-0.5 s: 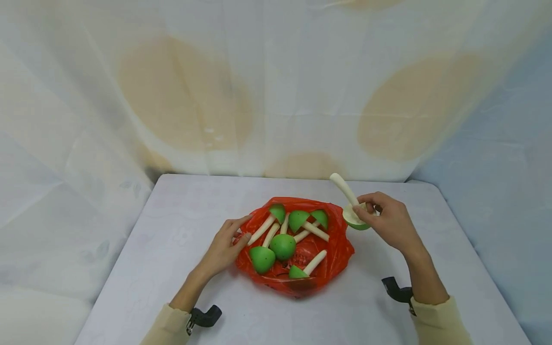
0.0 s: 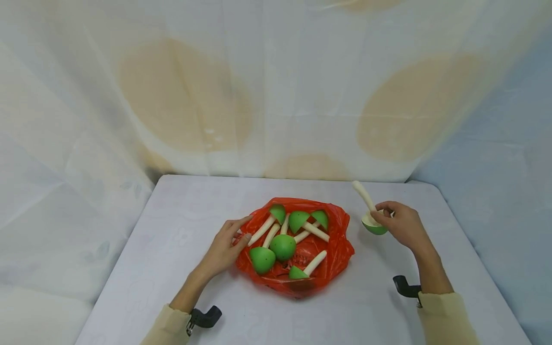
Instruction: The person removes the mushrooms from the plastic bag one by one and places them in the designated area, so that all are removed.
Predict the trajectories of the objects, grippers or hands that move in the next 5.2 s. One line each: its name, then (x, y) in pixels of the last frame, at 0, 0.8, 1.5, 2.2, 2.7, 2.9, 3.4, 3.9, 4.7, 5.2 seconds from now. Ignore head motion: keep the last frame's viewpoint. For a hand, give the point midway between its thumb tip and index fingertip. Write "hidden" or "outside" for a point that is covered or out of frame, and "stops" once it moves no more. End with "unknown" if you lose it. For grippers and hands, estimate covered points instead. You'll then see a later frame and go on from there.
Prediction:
green-capped mushroom with long stem: (370, 210) (364, 221) (367, 220) (375, 231) (371, 226) (371, 229) (370, 221) (367, 230) (375, 230) (375, 230)
right hand: (375, 212) (366, 220) (371, 221) (380, 232) (376, 234) (373, 236) (373, 228) (369, 232) (371, 223) (329, 245)

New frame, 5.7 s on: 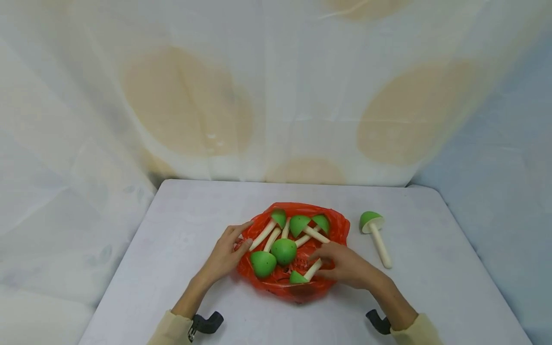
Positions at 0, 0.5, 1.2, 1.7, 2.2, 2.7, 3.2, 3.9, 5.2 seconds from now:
green-capped mushroom with short stem: (307, 275) (308, 274) (308, 267) (307, 257) (314, 242) (321, 235) (333, 230) (363, 222) (404, 222)
right hand: (313, 270) (313, 274) (314, 266) (315, 256) (319, 249) (326, 245) (338, 240) (366, 231) (408, 229)

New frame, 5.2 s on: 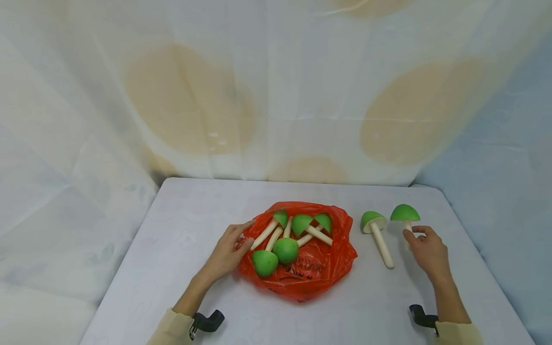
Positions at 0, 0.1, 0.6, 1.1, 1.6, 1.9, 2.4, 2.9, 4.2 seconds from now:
right hand: (410, 229) (412, 231) (408, 234) (407, 237) (406, 238) (408, 237) (402, 231) (358, 231) (329, 240)

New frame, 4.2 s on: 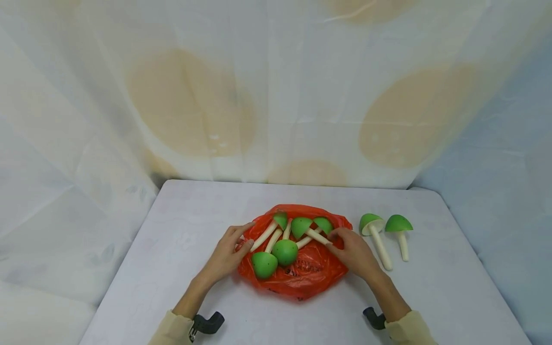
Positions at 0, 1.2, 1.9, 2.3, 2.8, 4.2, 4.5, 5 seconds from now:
green-capped mushroom with long stem: (310, 233) (310, 234) (312, 226) (313, 221) (334, 203) (402, 198) (415, 202) (425, 209)
right hand: (328, 242) (329, 245) (332, 236) (332, 232) (341, 222) (410, 223) (424, 226) (436, 233)

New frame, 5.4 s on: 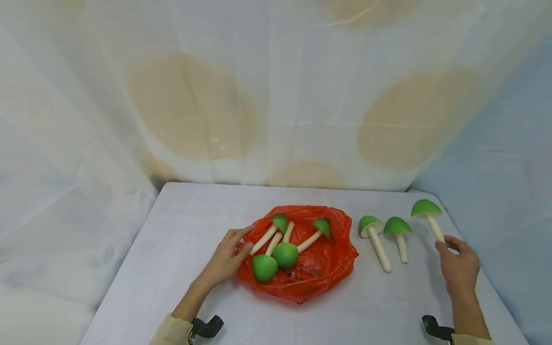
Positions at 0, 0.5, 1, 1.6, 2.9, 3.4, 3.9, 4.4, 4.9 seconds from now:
green-capped mushroom with long stem: (430, 219) (427, 230) (425, 234) stops
right hand: (443, 239) (443, 249) (437, 251) (435, 250) (432, 243) (412, 231) (380, 224) (357, 219) (326, 224)

